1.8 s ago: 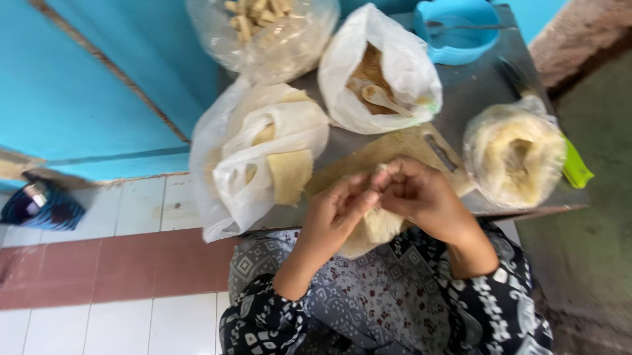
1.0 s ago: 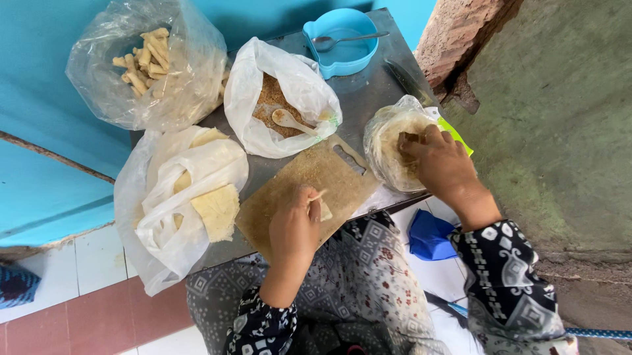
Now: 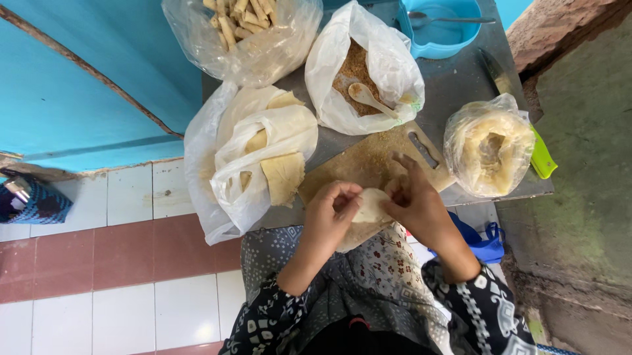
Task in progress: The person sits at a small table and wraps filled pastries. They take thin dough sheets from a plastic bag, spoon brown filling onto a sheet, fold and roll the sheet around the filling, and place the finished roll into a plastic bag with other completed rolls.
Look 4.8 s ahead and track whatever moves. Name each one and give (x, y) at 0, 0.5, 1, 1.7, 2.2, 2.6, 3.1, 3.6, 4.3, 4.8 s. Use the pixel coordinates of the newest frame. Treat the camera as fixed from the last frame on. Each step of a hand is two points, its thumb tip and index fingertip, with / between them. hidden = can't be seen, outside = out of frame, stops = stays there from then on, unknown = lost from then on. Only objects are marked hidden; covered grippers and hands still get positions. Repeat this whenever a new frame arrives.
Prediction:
thin pale dough sheet: (370, 206) (361, 208) (351, 210) (361, 207) (354, 215) (353, 216) (352, 211) (351, 210) (360, 206) (356, 210)
white plastic spoon: (371, 100) (371, 100) (371, 100) (371, 100) (379, 91) (378, 108) (394, 96) (377, 205) (373, 140) (371, 90)
left hand: (361, 200)/(359, 192) (348, 205)/(340, 188) (338, 209)/(328, 188) (341, 210)/(335, 209) (335, 222)/(331, 204) (332, 219)/(327, 202) (329, 217)/(323, 197) (332, 217)/(323, 195) (345, 218)/(334, 195) (348, 222)/(341, 208)
right hand: (380, 208)/(391, 155) (393, 206)/(379, 193) (389, 218)/(360, 186) (416, 129)/(405, 110) (404, 91)/(397, 71) (409, 95)/(412, 82) (433, 87)/(441, 73) (421, 197)/(426, 181) (411, 222)/(417, 220) (387, 207)/(402, 166)

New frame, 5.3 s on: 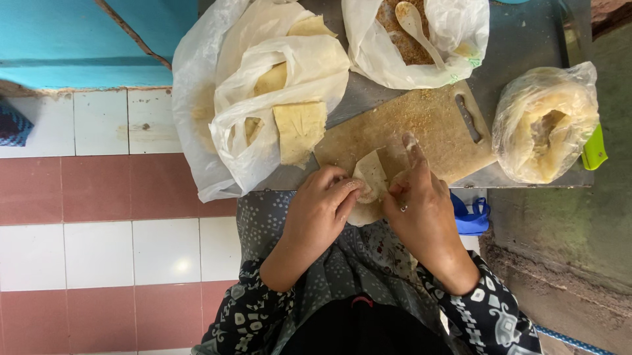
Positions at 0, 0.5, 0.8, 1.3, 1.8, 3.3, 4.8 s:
thin pale dough sheet: (369, 178) (372, 177) (371, 178) (365, 178) (362, 185) (369, 171) (374, 164)
left hand: (357, 193)/(358, 183) (361, 193)/(357, 181) (361, 194)/(360, 186) (351, 208)/(354, 191) (347, 202)/(355, 188) (355, 180)/(348, 174) (350, 168)/(375, 135)
right hand: (389, 196)/(415, 137) (381, 189)/(401, 138) (381, 193)/(391, 154) (376, 197)/(395, 172) (372, 218)/(367, 205) (367, 188)/(381, 160) (374, 174)/(395, 144)

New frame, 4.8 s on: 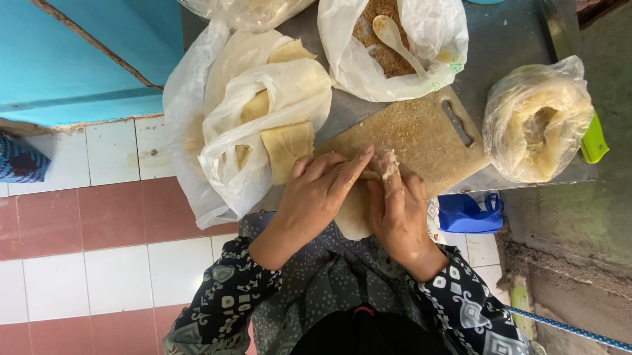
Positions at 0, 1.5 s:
left hand: (347, 179)/(367, 146) outside
right hand: (372, 183)/(388, 153) outside

